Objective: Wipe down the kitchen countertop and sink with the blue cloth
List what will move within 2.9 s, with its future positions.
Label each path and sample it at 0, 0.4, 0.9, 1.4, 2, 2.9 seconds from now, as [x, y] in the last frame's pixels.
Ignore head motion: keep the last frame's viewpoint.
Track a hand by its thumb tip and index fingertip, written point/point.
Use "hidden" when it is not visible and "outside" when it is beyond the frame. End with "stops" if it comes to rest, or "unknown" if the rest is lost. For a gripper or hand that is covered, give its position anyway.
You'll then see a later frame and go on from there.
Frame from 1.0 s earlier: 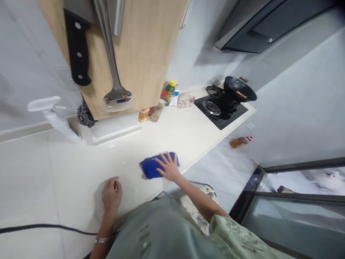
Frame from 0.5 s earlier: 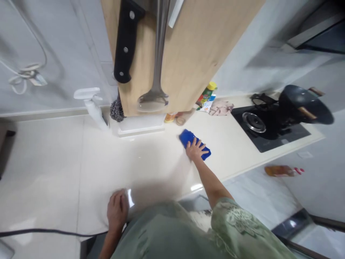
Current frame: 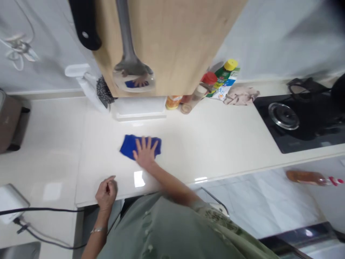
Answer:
blue cloth: [140, 147] [165, 168] [223, 164] [160, 166] [101, 186] [218, 136]
left hand: [110, 182]/[113, 177] [112, 179]/[114, 174] [114, 183]/[118, 178] [117, 208]/[123, 202] [114, 234]/[119, 226] [146, 177]/[145, 173]
right hand: [134, 151]/[138, 140] [161, 174]/[161, 162] [222, 167]/[230, 163] [153, 171]/[158, 159] [95, 198]/[91, 182] [215, 138]/[215, 130]

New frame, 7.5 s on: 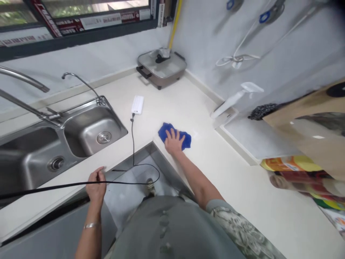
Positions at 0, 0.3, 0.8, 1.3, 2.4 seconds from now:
blue cloth: [175, 136] [175, 145] [169, 145] [152, 131] [153, 98]
left hand: [101, 173]/[103, 169] [92, 168]/[95, 166] [92, 163]/[95, 165] stops
right hand: [167, 140]/[167, 131] [169, 148]/[166, 140] [164, 150]/[160, 143] [146, 138]/[143, 132] [145, 100]/[145, 95]

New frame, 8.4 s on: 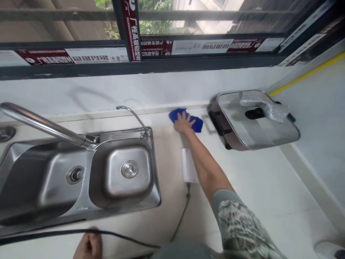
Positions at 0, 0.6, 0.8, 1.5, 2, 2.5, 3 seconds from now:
blue cloth: [185, 120] [162, 135] [162, 144] [163, 192] [124, 228] [55, 257] [55, 257]
right hand: [176, 121]/[178, 114] [154, 138]/[153, 130] [153, 146]/[153, 136] [154, 194]/[151, 184] [115, 243]/[109, 230] outside outside

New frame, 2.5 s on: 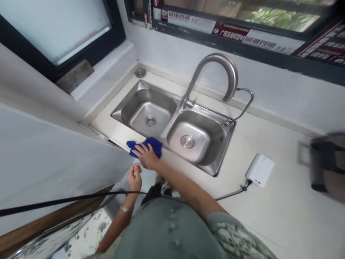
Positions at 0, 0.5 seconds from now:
left hand: [135, 166]/[140, 166] [160, 153]/[159, 146]
right hand: [140, 159]/[133, 151] [185, 169]/[178, 166]

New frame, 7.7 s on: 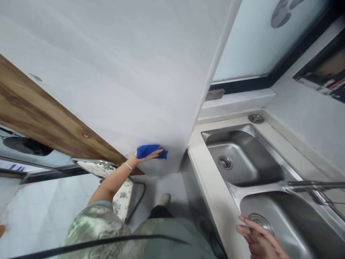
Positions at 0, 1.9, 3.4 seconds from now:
blue cloth: [151, 152] hidden [198, 52]

